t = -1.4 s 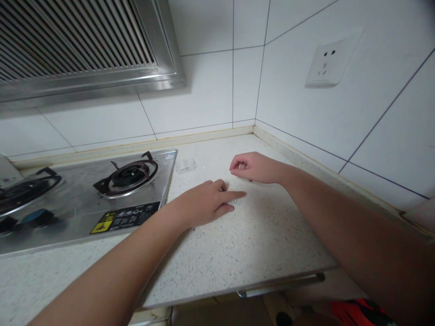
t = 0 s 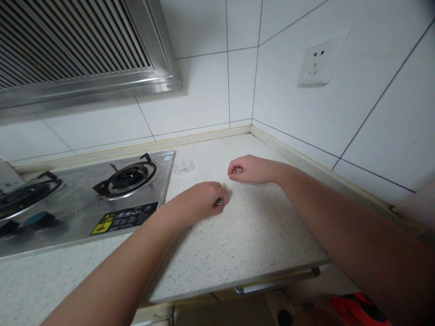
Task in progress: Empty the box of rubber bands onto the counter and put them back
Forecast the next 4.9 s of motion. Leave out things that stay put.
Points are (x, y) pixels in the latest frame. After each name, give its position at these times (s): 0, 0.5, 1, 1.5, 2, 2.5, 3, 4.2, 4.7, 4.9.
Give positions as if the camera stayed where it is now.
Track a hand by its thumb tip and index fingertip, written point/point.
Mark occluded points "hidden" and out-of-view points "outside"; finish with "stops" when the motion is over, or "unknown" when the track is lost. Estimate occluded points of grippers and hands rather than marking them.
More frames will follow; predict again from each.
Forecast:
bunch of colored rubber bands: (218, 202) (204, 193) (172, 177) (168, 177) (174, 183) stops
left hand: (219, 205)/(225, 208) (205, 198)/(212, 199) (180, 182)/(183, 181) (179, 181)/(179, 177) (172, 171)/(176, 171) (185, 179)/(190, 173) (184, 178)/(185, 180) (213, 195)/(206, 194) (211, 201)/(211, 199) (210, 200)/(207, 199)

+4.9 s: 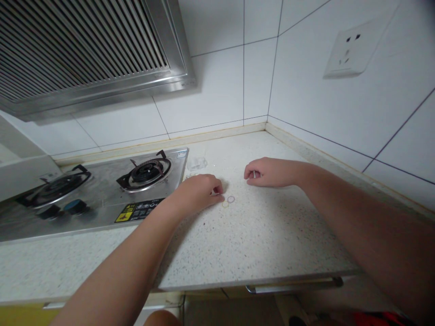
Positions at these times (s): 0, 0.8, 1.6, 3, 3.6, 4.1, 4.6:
left hand: (223, 198)/(220, 197) (225, 198)/(220, 200) (226, 200)/(226, 200) (192, 177)/(191, 176) (193, 180)/(198, 178) (191, 181)/(197, 183) (201, 182)/(208, 183)

